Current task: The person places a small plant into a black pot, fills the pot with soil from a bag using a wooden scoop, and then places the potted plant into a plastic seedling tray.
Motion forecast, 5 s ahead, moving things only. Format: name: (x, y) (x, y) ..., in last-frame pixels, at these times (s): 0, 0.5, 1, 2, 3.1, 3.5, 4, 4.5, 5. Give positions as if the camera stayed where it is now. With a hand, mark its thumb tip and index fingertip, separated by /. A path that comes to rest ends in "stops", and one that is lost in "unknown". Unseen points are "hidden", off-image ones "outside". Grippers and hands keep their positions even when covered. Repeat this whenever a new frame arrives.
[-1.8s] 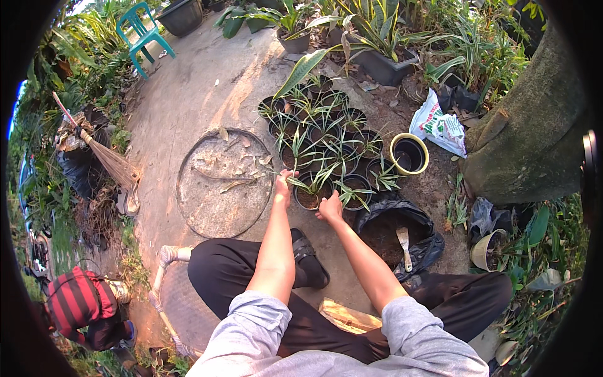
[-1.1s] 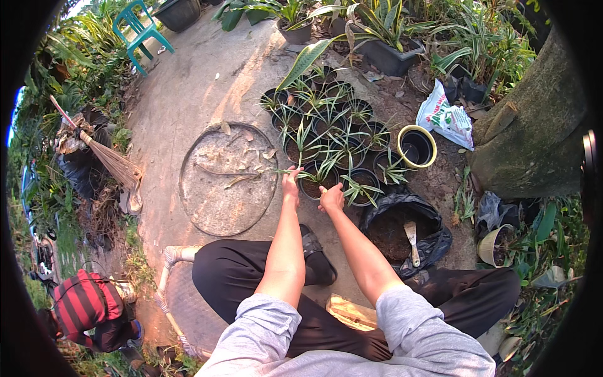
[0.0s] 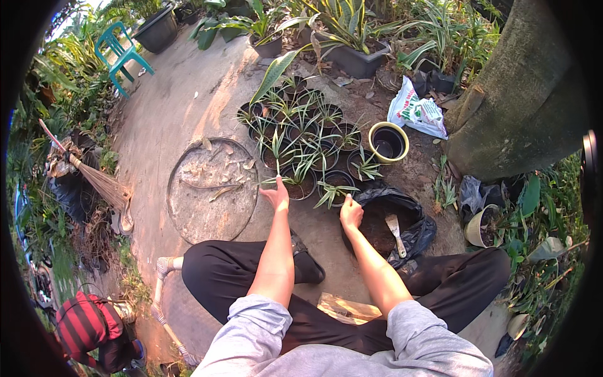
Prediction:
black plastic pot with drainage holes: (388, 143) (388, 143) (388, 143) (394, 148) (414, 147) (383, 185) (386, 223) (387, 209) (390, 194)
left hand: (279, 176)/(258, 189) (309, 178)/(316, 196) (332, 177)/(313, 182) (373, 153)/(365, 148) (397, 151)/(381, 149) (365, 188)/(363, 192) (375, 211)/(363, 208) (373, 199)/(363, 201) (376, 189)/(375, 196)
right hand: (349, 194)/(347, 206) (342, 202)/(345, 194) (392, 181)/(393, 187) (411, 152)/(413, 150) (430, 153)/(431, 156) (418, 198)/(419, 209) (420, 234)/(424, 231) (422, 229)/(424, 230) (429, 223)/(425, 227)

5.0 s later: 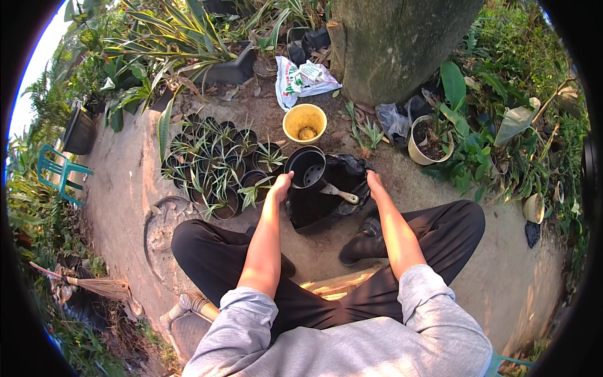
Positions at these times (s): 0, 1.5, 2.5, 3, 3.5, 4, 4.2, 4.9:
black plastic pot with drainage holes: (305, 168) (293, 160) (302, 158) (298, 162) (285, 159) (287, 159) (287, 161) (286, 166)
left hand: (293, 171)/(298, 177) (282, 164)/(285, 169) (287, 164)/(291, 166) (286, 165)/(290, 168) (273, 162)/(273, 166) (275, 163)/(276, 165) (272, 164)/(273, 166) (267, 168)/(263, 169)
right hand: (367, 169)/(368, 174) (355, 168)/(363, 168) (356, 178)/(359, 178) (349, 173)/(357, 172) (353, 155)/(350, 159) (351, 156)/(349, 161) (349, 155)/(348, 159) (335, 161)/(345, 149)

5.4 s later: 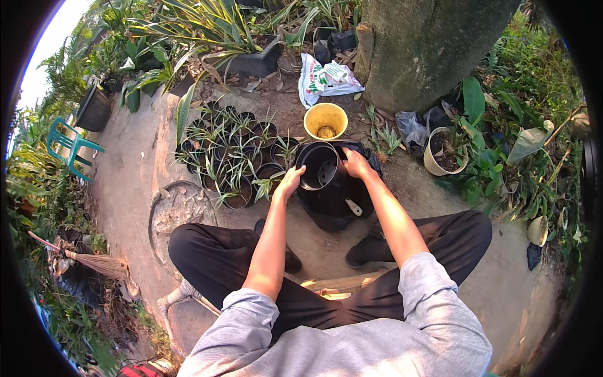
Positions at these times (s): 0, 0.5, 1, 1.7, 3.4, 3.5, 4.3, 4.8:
black plastic pot with drainage holes: (318, 166) (306, 174) (316, 193) (319, 189) stops
flat scoop with wooden handle: (351, 204) (347, 201) (353, 192) (355, 179) (351, 186) (350, 187) (349, 193) (338, 187)
left hand: (306, 166)/(303, 168) (290, 174)/(289, 175) (303, 205)/(304, 191) (307, 202)/(311, 187) (305, 201)/(300, 189) (305, 201)/(301, 189) (305, 202)/(302, 190) (310, 200)/(307, 188)
right hand: (345, 161)/(344, 153) (344, 208)/(353, 201) (358, 202)/(363, 194) (368, 192)/(373, 183) (355, 199)/(358, 196) (354, 200)/(357, 197) (352, 203)/(360, 200) (355, 195)/(358, 185)

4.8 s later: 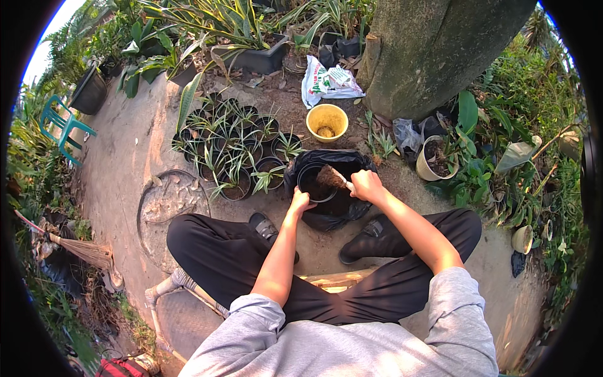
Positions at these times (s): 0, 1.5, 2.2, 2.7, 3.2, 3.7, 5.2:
flat scoop with wooden handle: (341, 182) (336, 204) (350, 193) (342, 183) (351, 182) (356, 194) (345, 187)
right hand: (354, 193)/(358, 184) (334, 208)/(339, 200) (351, 202)/(356, 197) (353, 198)/(356, 187) (357, 201)/(363, 192) (354, 210)/(359, 203) (350, 202)/(356, 194)

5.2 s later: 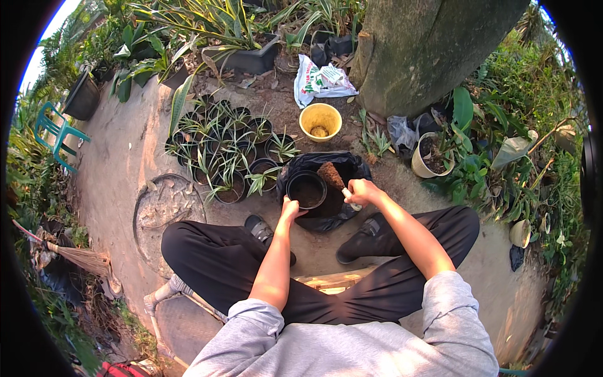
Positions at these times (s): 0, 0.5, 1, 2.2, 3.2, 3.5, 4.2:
flat scoop with wooden handle: (341, 187) (339, 183) (345, 182) (334, 183) (346, 200) (330, 214) (342, 192)
right hand: (346, 202)/(353, 194) (346, 202)/(354, 193) (348, 193)/(350, 189) (345, 197)/(349, 187) (351, 210)/(355, 206) (327, 229)/(335, 219) (346, 206)/(353, 198)

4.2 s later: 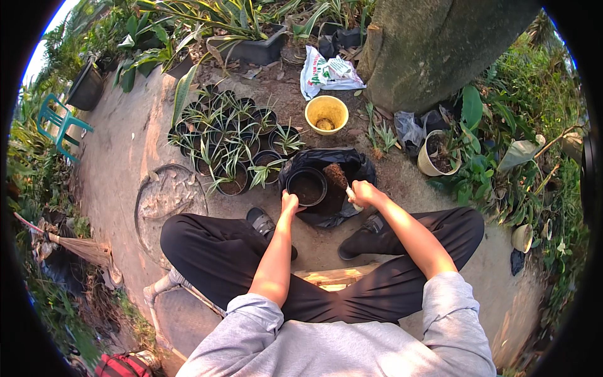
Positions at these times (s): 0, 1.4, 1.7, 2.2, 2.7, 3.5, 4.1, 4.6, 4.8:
flat scoop with wooden handle: (346, 187) (339, 184) (330, 193) (340, 182) (333, 178) (343, 170) (328, 190) (338, 174) (333, 174)
right hand: (349, 202)/(356, 194) (341, 198)/(346, 192) (332, 206)/(337, 196) (344, 195)/(349, 188) (347, 192)/(348, 180) (346, 182)/(348, 177) (328, 199)/(334, 191) (344, 190)/(349, 184) (346, 190)/(348, 177)

